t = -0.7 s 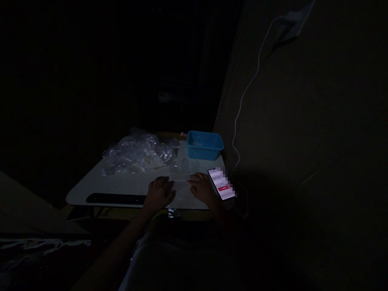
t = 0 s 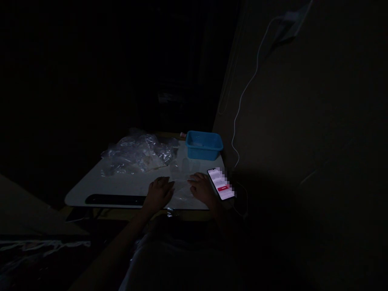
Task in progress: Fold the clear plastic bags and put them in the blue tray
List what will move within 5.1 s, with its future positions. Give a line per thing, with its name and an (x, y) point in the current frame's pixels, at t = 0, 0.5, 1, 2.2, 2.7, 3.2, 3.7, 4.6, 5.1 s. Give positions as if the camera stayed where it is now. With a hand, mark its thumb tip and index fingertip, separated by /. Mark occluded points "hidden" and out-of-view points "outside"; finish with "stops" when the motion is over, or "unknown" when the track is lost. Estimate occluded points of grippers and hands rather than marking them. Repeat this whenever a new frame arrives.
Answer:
right hand: (192, 186)/(186, 181) (192, 187)/(186, 181) (190, 188)/(185, 181) (191, 187)/(186, 183) (190, 187)/(186, 179) (189, 186)/(186, 180) (190, 186)/(186, 178) (191, 187)/(186, 183) (195, 182)/(194, 173)

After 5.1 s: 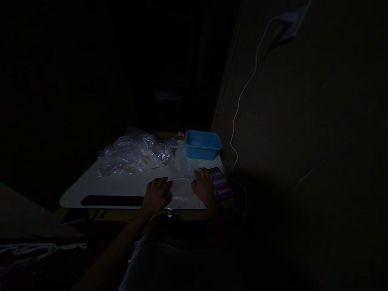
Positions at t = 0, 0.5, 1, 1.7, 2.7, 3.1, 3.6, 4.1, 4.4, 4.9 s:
left hand: (169, 192)/(173, 182) (170, 192)/(172, 182) (169, 192)/(172, 182) (170, 192)/(172, 182) (167, 185)/(171, 178) (167, 212)/(177, 201) (167, 204)/(172, 201) (171, 197)/(176, 195) (171, 194)/(174, 193) (168, 184)/(168, 181)
right hand: (194, 181)/(193, 172) (193, 180)/(192, 172) (191, 185)/(185, 181) (190, 186)/(185, 181) (203, 184)/(195, 176) (202, 210)/(198, 200) (201, 201)/(197, 201) (201, 199)/(198, 192) (201, 197)/(196, 195) (196, 185)/(195, 189)

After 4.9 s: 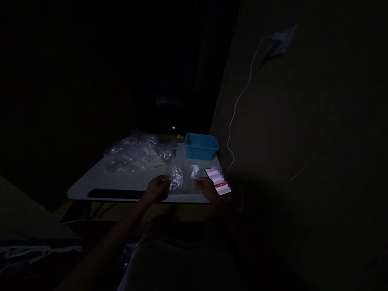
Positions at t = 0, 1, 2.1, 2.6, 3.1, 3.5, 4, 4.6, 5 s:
left hand: (170, 180)/(170, 179) (167, 189)/(167, 183) (169, 183)/(164, 180) (172, 175)/(171, 176) (173, 184)/(167, 188) (172, 188)/(170, 189) (171, 189)/(169, 187) (167, 187)/(168, 180) (179, 184)/(182, 180)
right hand: (196, 182)/(195, 186) (195, 180)/(194, 185) (195, 185)/(196, 179) (196, 186)/(195, 180) (197, 187)/(195, 181) (198, 186)/(198, 179) stops

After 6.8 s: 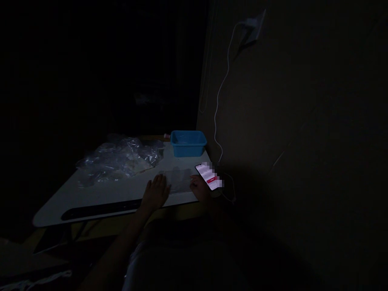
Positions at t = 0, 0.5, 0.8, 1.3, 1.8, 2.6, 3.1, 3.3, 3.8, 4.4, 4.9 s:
right hand: (193, 184)/(189, 177) (193, 184)/(190, 178) (194, 184)/(190, 178) (194, 183)/(191, 177) (193, 181)/(191, 177) (194, 183)/(191, 178) (198, 182)/(195, 175) (183, 183)/(179, 175) (168, 189)/(171, 178) (181, 185)/(184, 175) (181, 185)/(185, 174)

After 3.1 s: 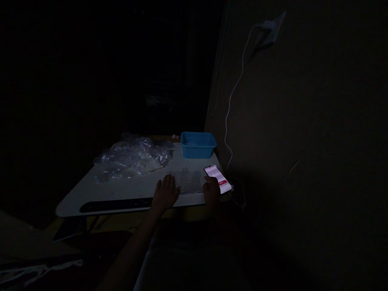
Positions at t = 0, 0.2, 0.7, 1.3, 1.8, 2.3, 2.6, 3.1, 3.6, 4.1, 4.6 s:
left hand: (179, 188)/(173, 178) (178, 188)/(174, 178) (177, 189)/(173, 178) (177, 187)/(172, 177) (178, 185)/(181, 176) (185, 186)/(185, 177) (175, 184)/(171, 174) (174, 185)/(172, 175) (175, 184)/(172, 174) (174, 182)/(174, 174) (187, 185)/(185, 176)
right hand: (207, 184)/(204, 177) (192, 184)/(188, 176) (178, 190)/(181, 179) (190, 187)/(193, 176) (190, 186)/(194, 176) (190, 186)/(194, 176) (190, 186)/(194, 175) (176, 186)/(176, 175) (190, 182)/(194, 173) stops

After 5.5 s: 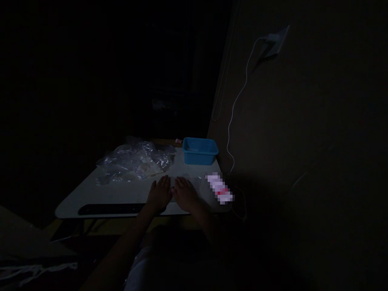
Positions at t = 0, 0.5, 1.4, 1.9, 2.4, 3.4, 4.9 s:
clear plastic bag: (189, 184) (182, 189) (182, 189) (177, 185) (186, 185) (186, 184) (182, 187)
left hand: (170, 189)/(170, 179) (172, 188)/(170, 179) (173, 189)/(171, 181) (188, 191)/(192, 185) (186, 190)/(183, 180) (184, 188)/(179, 179) (173, 200)/(181, 192)
right hand: (173, 190)/(174, 180) (189, 189)/(194, 179) stops

